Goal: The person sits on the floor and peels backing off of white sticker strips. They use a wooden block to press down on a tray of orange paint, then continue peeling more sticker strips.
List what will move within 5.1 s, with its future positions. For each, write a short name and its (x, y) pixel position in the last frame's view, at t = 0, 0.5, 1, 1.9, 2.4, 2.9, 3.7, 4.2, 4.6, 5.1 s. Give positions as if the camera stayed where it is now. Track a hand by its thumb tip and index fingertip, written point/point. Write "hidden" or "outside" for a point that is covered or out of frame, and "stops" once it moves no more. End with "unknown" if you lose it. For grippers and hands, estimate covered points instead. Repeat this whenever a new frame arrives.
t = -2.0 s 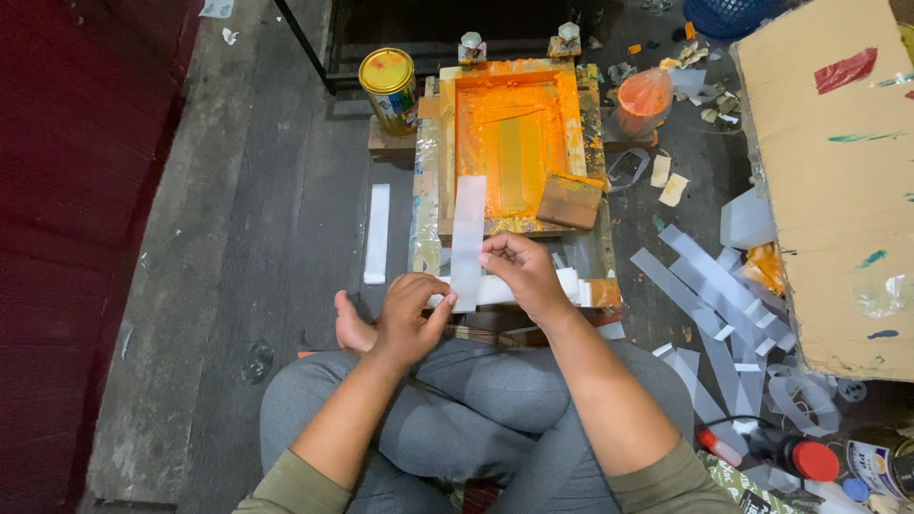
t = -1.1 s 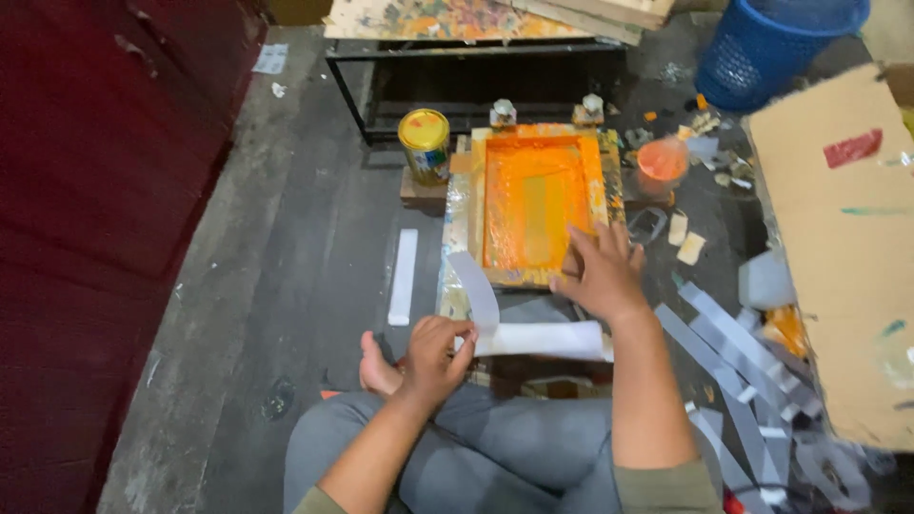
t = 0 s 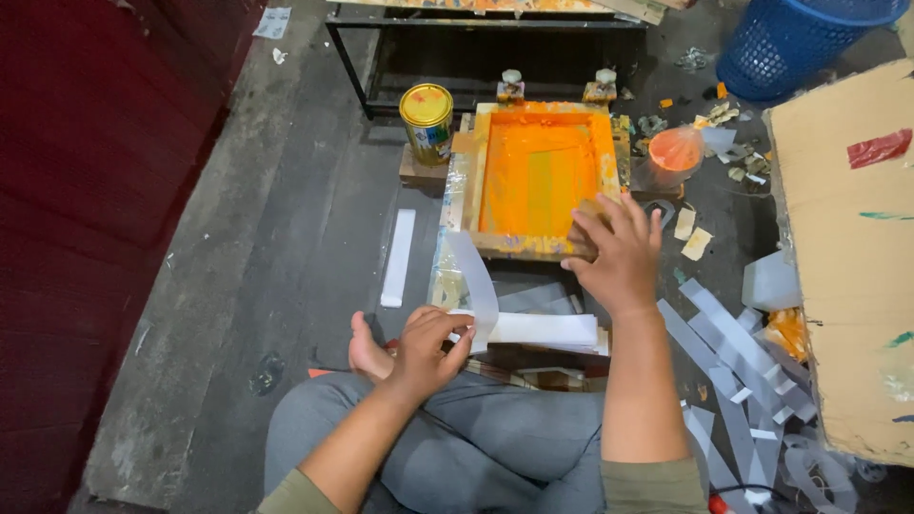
translucent white sticker strip: (478, 286) (565, 284) (536, 232) (520, 225) (519, 229) (521, 227) (520, 229) (515, 218) stops
wooden screen frame with orange paint: (543, 178) (543, 143) (552, 142) (542, 156) stops
wooden block squeegee: (591, 228) (620, 161) (622, 161) (611, 183) (610, 189) stops
left hand: (471, 329)/(474, 324) (530, 331)/(539, 313) (512, 273)/(509, 260) (537, 302)/(522, 276) (544, 311)/(529, 283) (544, 310)/(532, 282) (543, 311)/(532, 282) (548, 293)/(548, 259) (524, 270)/(528, 238) (493, 244)/(494, 213)
right hand: (565, 261)/(574, 217) (579, 199)/(597, 168) (580, 203)/(598, 172) (574, 226)/(600, 192) (574, 232)/(599, 194) stops

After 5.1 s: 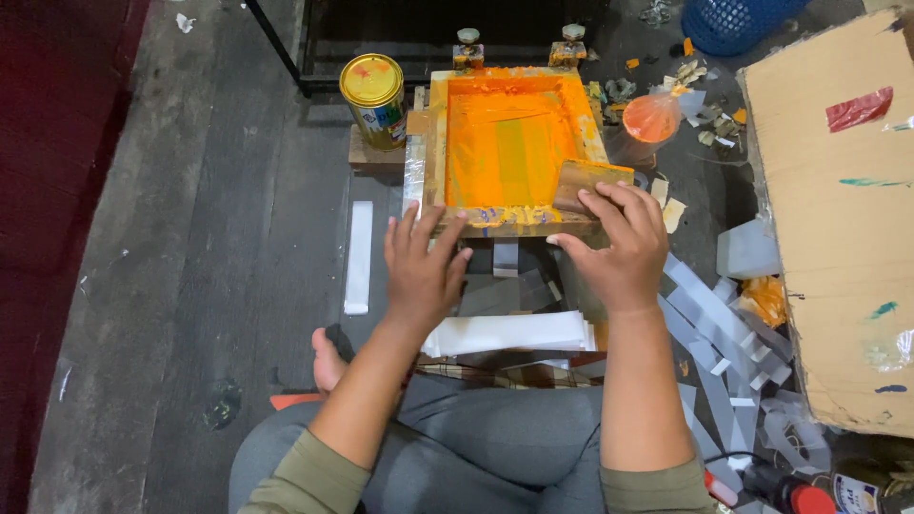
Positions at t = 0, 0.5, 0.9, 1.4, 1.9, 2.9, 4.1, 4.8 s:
wooden screen frame with orange paint: (514, 153) (514, 146) (515, 149) (511, 164) (512, 170) stops
wooden block squeegee: (593, 187) (596, 178) (597, 185) (550, 215) (546, 226) (540, 229) (539, 214) (516, 183)
left hand: (466, 250)/(464, 217) (452, 242)/(409, 194) (444, 235)/(414, 193) (459, 256)/(422, 216) (463, 271)/(428, 225) (465, 282)/(430, 229) (475, 277)/(433, 224) (452, 188)/(431, 161)
right hand: (554, 233)/(586, 194) (557, 223)/(604, 166) (549, 226)/(664, 157) (549, 271)/(567, 205) (545, 279)/(550, 222) (534, 282)/(532, 217) (547, 231)/(543, 213) (525, 197)/(508, 172)

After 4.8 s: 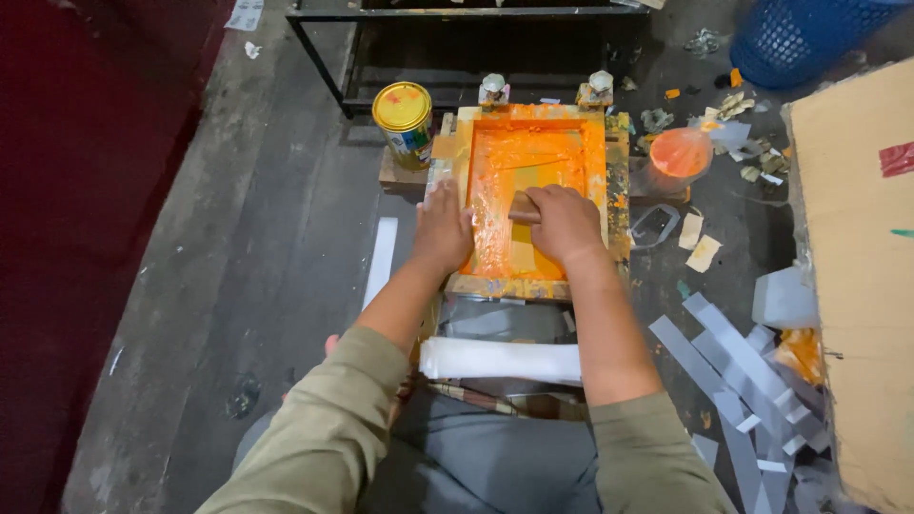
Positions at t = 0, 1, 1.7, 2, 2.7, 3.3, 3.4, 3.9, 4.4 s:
wooden block squeegee: (533, 208) (537, 248) (522, 242) (521, 289) (527, 203) (521, 257) (515, 279) (522, 219) (518, 221)
left hand: (469, 210)/(452, 183) (483, 277)/(459, 243) (486, 255)/(464, 218) (484, 296)/(463, 260) (492, 224)/(470, 196) (485, 278)/(467, 239) (481, 288)/(463, 251) (489, 248)/(468, 216) (490, 243)/(467, 209)
right hand: (540, 223)/(527, 197) (546, 265)/(528, 243) (527, 255)/(513, 225) (540, 304)/(509, 279) (545, 221)/(526, 193) (529, 272)/(513, 245) (534, 290)/(512, 278) (535, 233)/(513, 214) (525, 238)/(514, 211)

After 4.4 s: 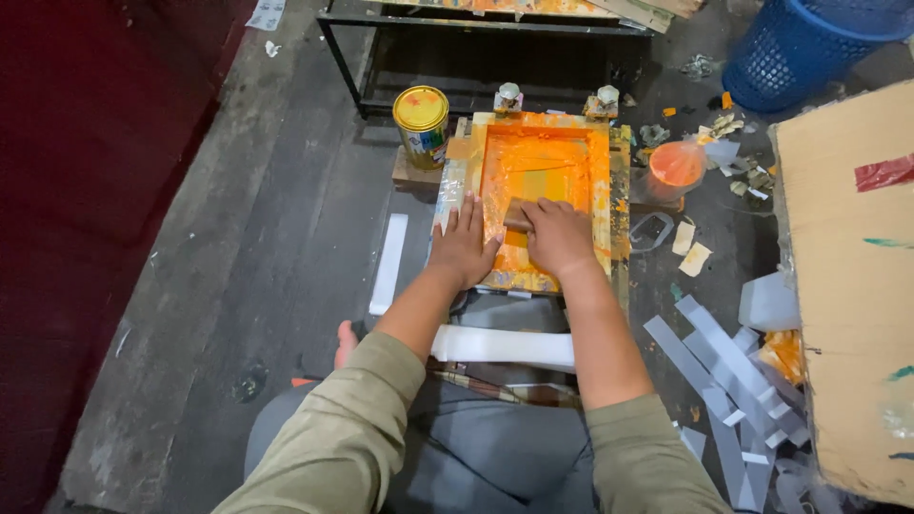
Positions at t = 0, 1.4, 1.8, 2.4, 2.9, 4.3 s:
wooden block squeegee: (526, 217) (528, 217) (519, 258) (528, 199) (518, 228) (531, 229)
left hand: (499, 234)/(478, 203) (502, 249)/(478, 217) (502, 306)/(473, 271) (504, 252)/(479, 220) (494, 286)/(474, 246) (480, 263)/(475, 232)
right hand: (531, 233)/(522, 207) (537, 235)/(524, 210) (532, 269)/(515, 260) (538, 215)/(523, 191) (527, 238)/(518, 222) (543, 244)/(529, 220)

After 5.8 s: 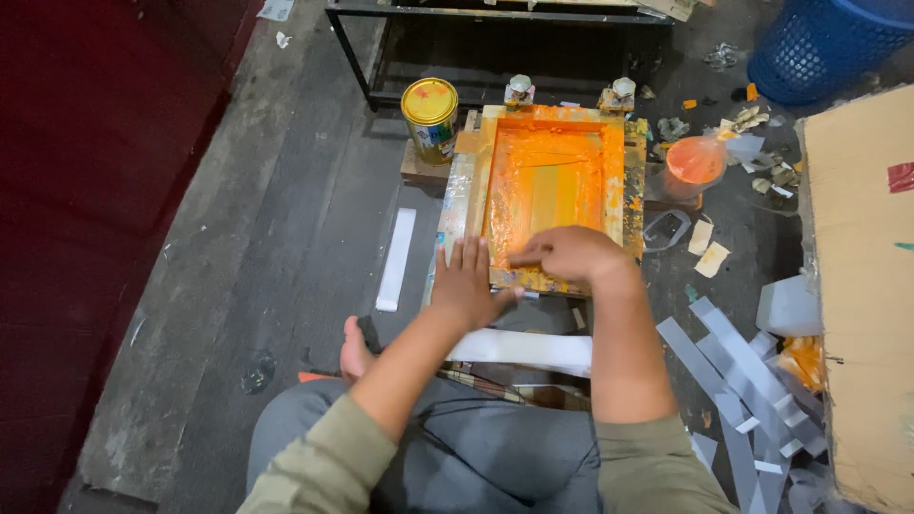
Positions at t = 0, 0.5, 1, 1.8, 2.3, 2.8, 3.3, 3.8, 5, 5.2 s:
wooden screen frame with orange paint: (547, 196) (547, 196) (547, 196) (547, 196) (547, 196) (547, 196) (547, 196) (551, 198) (555, 169) (554, 171)
wooden block squeegee: (530, 258) (536, 206) (529, 249) (617, 261) (608, 260) (589, 266) (584, 268) (585, 264) (629, 207) (630, 209)
left hand: (524, 293)/(484, 244) (520, 268)/(483, 225) (519, 317)/(481, 252) (494, 289)/(491, 270) (500, 268)/(495, 263) (498, 266)/(494, 262) (494, 275)/(494, 263) (506, 300)/(495, 267) (512, 311)/(515, 285) (505, 301)/(511, 291)
right hand: (560, 261)/(524, 258) (556, 223)/(534, 200) (542, 259)/(523, 249) (624, 284)/(615, 251) (613, 287)/(606, 246) (581, 297)/(583, 246) (579, 291)/(584, 243) (573, 295)/(580, 244) (586, 243)/(611, 215) (587, 246)/(611, 218)

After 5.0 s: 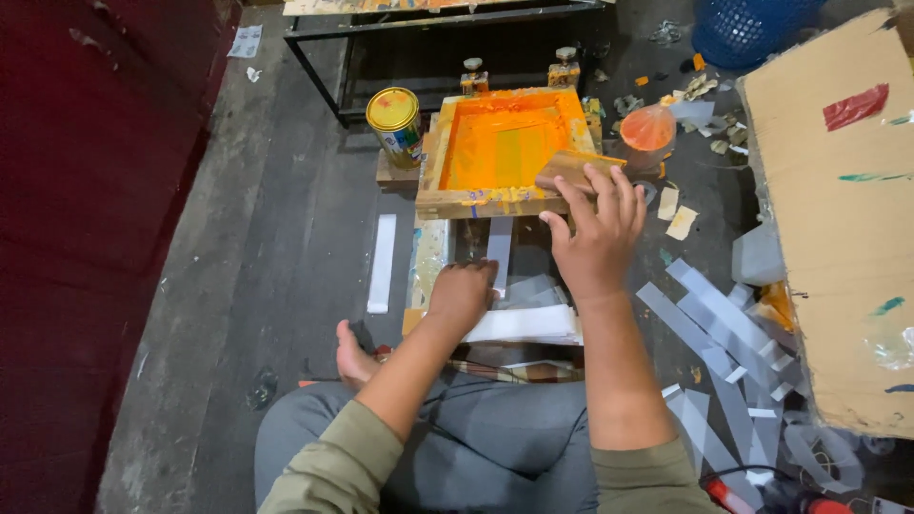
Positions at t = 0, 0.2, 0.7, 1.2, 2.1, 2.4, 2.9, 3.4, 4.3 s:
translucent white sticker strip: (498, 253) (500, 250) (483, 281) (459, 319) (447, 275) (443, 272) (446, 279) (452, 292) (482, 309)
wooden screen frame with orange paint: (506, 150) (506, 152) (509, 163) (509, 188) (499, 183) stops
wooden block squeegee: (577, 174) (577, 176) (568, 201) (551, 246) (563, 243) stops
left hand: (493, 294)/(493, 269) (486, 286)/(491, 276) (443, 307)/(443, 292) (385, 345)/(399, 334) (401, 314)/(407, 297) (389, 299)/(400, 285) (391, 298)/(392, 297) (395, 300)/(398, 303) (421, 320)/(425, 322)
right hand: (544, 214)/(559, 183) (544, 216)/(560, 186) (548, 237)/(557, 197) (539, 269)/(532, 226) (499, 265)/(500, 256) (490, 266)/(495, 258) (489, 266)/(492, 257) (444, 291)/(441, 272) (422, 306)/(415, 289)

